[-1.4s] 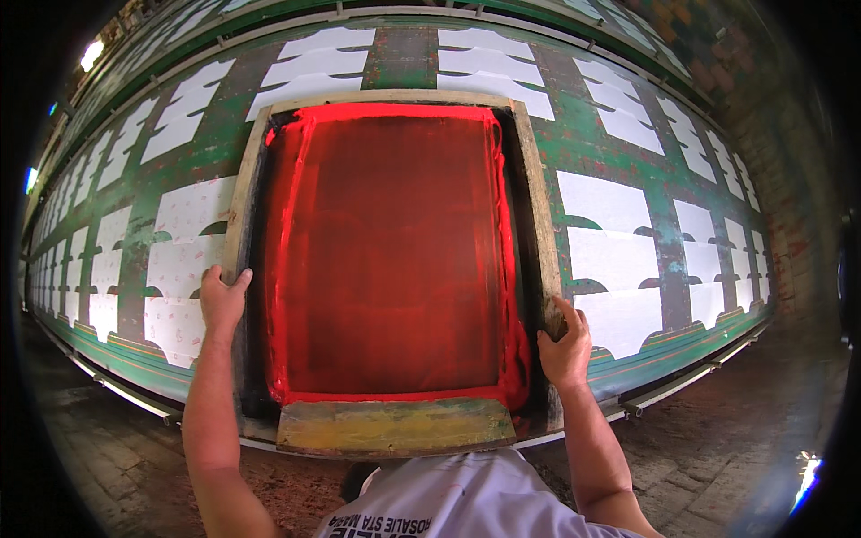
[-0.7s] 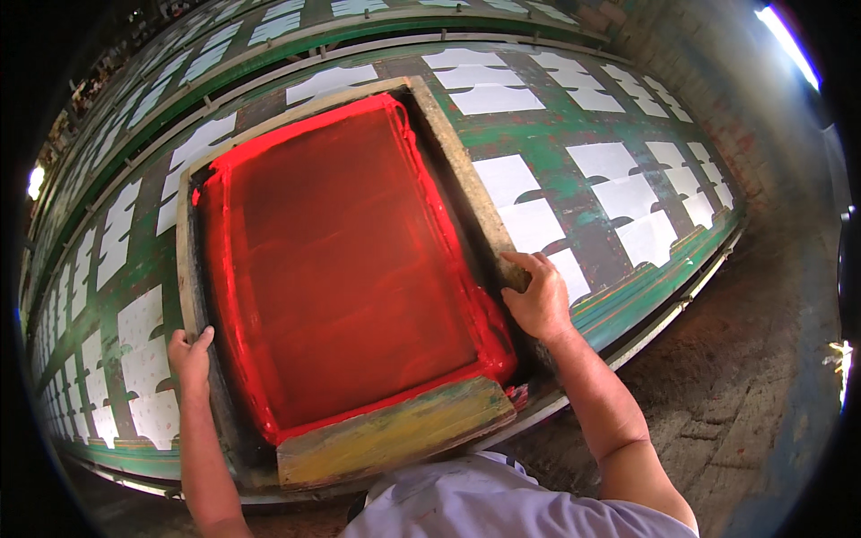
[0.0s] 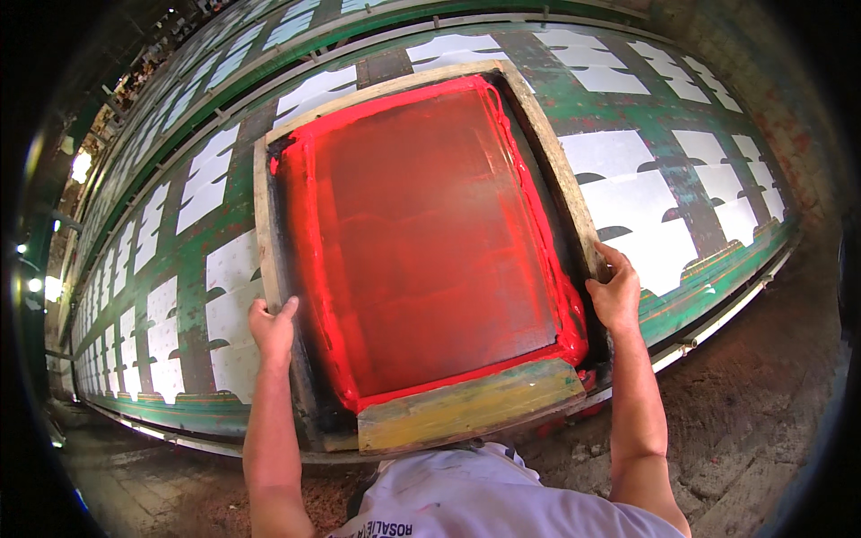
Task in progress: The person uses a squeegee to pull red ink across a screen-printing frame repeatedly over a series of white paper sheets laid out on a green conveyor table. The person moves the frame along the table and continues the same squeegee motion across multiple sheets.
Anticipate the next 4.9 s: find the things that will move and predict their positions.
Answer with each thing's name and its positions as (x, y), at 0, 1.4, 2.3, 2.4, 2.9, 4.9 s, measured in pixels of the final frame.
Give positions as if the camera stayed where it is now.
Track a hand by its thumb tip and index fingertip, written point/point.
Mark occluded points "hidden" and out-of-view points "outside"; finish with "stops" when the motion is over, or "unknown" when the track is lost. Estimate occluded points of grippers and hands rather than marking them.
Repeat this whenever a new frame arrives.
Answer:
wooden screen-printing frame with red ink: (424, 245) (425, 267) (419, 250) (416, 247) (416, 248) (429, 254)
wooden squeegee: (471, 408) (497, 391) (426, 149) (422, 129) (422, 144) (461, 397)
left hand: (292, 299)/(279, 304) (308, 280)/(290, 278) (298, 302)/(286, 302) (298, 306)/(286, 307) (293, 300)/(283, 302) (287, 286)/(278, 297)
right hand: (592, 283)/(598, 245) (486, 413)/(457, 391) (417, 154)/(405, 150) (415, 129)/(411, 125) (413, 142)/(406, 141) unknown

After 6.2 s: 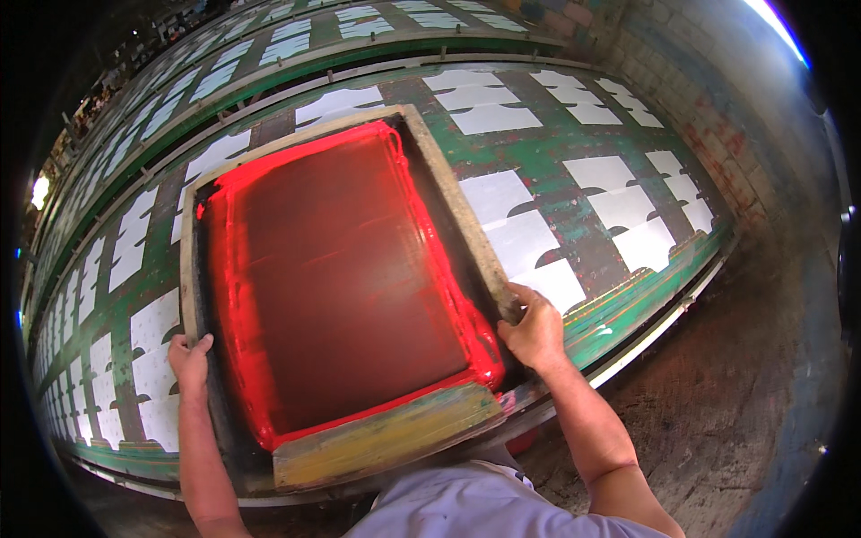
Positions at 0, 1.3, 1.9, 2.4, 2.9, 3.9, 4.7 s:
wooden screen-printing frame with red ink: (343, 276) (476, 253) (490, 262) (487, 259) (476, 249) (481, 262) (481, 254)
wooden squeegee: (390, 438) (536, 377) (558, 367) (523, 316) (457, 178) (479, 223) (529, 365)
left hand: (206, 338)/(196, 340) (368, 304)/(338, 307) (371, 283)/(342, 285) (367, 289)/(340, 290) (356, 302)/(337, 304) (353, 298)/(335, 298) (363, 289)/(336, 301)
right hand: (503, 324)/(511, 286) (586, 371)/(567, 363) (578, 372)/(553, 362) (538, 318)/(516, 303) (465, 182)/(451, 176) (494, 221)/(483, 218) (550, 399)/(546, 366)

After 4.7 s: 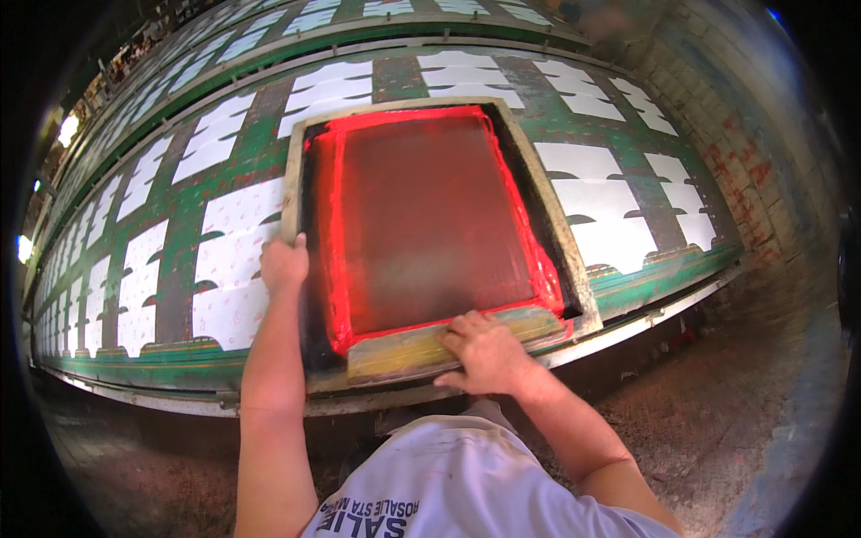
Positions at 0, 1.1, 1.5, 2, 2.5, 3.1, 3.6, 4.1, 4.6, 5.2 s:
wooden screen-printing frame with red ink: (424, 222) (425, 214) (455, 201) (556, 186) (590, 190) (578, 200) (590, 195) (593, 194) (585, 197) (576, 194)
wooden squeegee: (455, 344) (454, 356) (476, 345) (594, 311) (627, 304) (636, 292) (643, 280) (620, 266) (577, 149) (565, 114)
left hand: (302, 236)/(281, 244) (295, 252)/(273, 256) (299, 239)/(286, 243) (424, 212)/(405, 216) (491, 209)/(467, 213) (505, 212)/(472, 213) (516, 192)/(488, 195) (506, 189)/(491, 197) (496, 200)/(483, 209) (496, 202)/(483, 212)
right hand: (442, 377)/(446, 341) (562, 265)/(565, 233) (580, 246)/(582, 218) (646, 239)/(647, 216) (671, 243)/(670, 221) (660, 303)/(652, 288) (653, 285)/(639, 276) (632, 277)/(615, 259) (579, 153)/(566, 144) (569, 120)/(560, 116)

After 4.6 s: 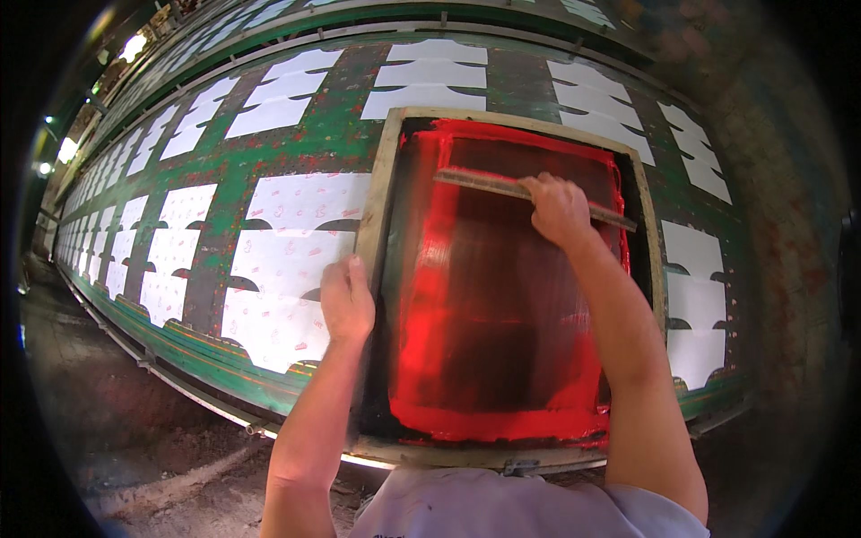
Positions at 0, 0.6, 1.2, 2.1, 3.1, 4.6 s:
wooden screen-printing frame with red ink: (514, 273) (507, 264) (518, 286) (515, 265) (543, 277) (706, 297)
wooden squeegee: (538, 195) (547, 139) (535, 311) (527, 443) (513, 440) (678, 413)
left hand: (355, 259)/(354, 261) (353, 263)/(349, 266) (364, 251)/(356, 249) (373, 257)/(339, 253) (362, 270)/(333, 263) (598, 287)/(575, 282)
right hand: (541, 203)/(523, 186) (549, 148)/(541, 140) (543, 320)/(538, 307) (563, 454)/(570, 433) (645, 363)/(662, 334) (736, 350)/(744, 331)

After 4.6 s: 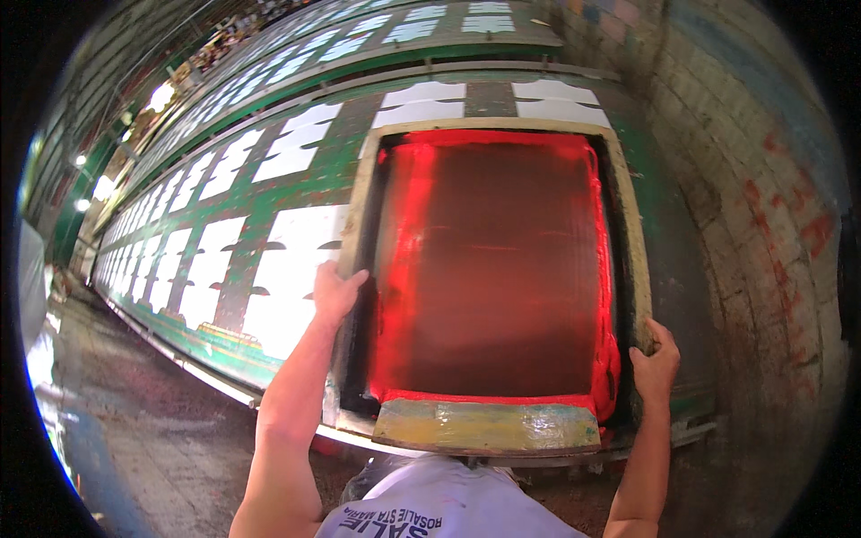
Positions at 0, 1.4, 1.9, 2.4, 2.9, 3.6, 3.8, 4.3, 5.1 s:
wooden screen-printing frame with red ink: (495, 269) (273, 338) (483, 281) (480, 260) (478, 257) (488, 293) (492, 294) (504, 280) (505, 271)
wooden squeegee: (487, 426) (490, 421) (500, 298) (505, 170) (515, 152) (510, 351) (506, 385) (494, 422) (488, 428)
left hand: (362, 273)/(343, 271) (249, 412)/(242, 400) (369, 279)/(353, 266) (362, 284)/(347, 273) (359, 287)/(345, 276) (369, 276)/(352, 266) (372, 272)/(354, 262) (366, 271)/(343, 273) (360, 285)/(335, 293)
right hand: (636, 350)/(649, 320) (511, 433)/(488, 407) (513, 308)/(493, 288) (512, 173)/(495, 163) (520, 159)/(516, 155) (512, 356)/(513, 339) (509, 393)/(509, 378) (487, 459)/(496, 424) (647, 341)/(649, 320)

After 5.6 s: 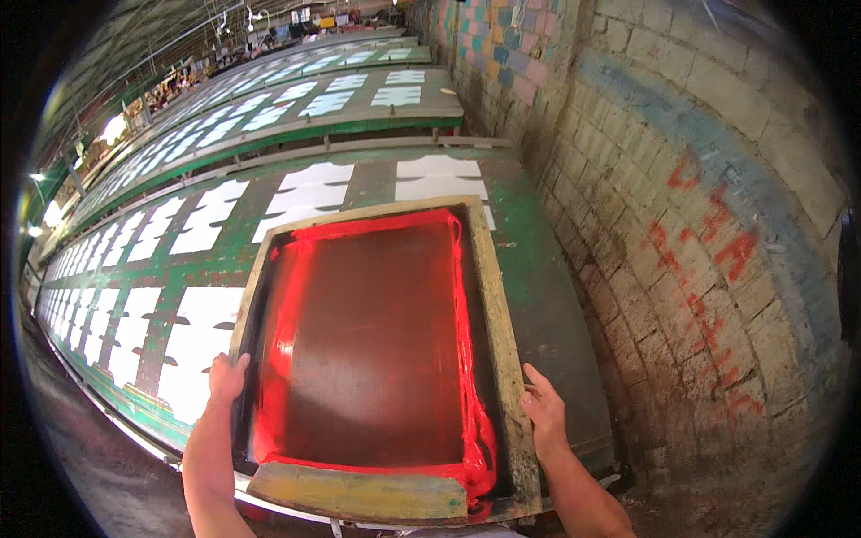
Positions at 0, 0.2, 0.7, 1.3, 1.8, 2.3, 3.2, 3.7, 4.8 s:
wooden screen-printing frame with red ink: (370, 343) (414, 346) (603, 356) (655, 323) (604, 250) (560, 178) (486, 105) (459, 90) (429, 67)
wooden squeegee: (358, 494) (408, 499) (609, 494) (667, 443) (644, 349) (608, 261) (538, 144) (503, 117) (465, 77)
left hand: (246, 356)/(227, 362) (265, 355)/(242, 358) (461, 396)/(434, 374) (553, 369)/(521, 352) (533, 282)/(498, 272) (504, 202)/(475, 194) (442, 132)/(429, 127) (426, 107)/(415, 102) (410, 82)/(400, 81)
right hand: (522, 392)/(526, 367) (572, 390)/(578, 360) (696, 384)/(688, 363) (727, 350)/(712, 331) (687, 263)/(675, 250) (632, 197)/(625, 187) (542, 114)/(535, 110) (505, 99)/(499, 94) (466, 65)/(461, 64)

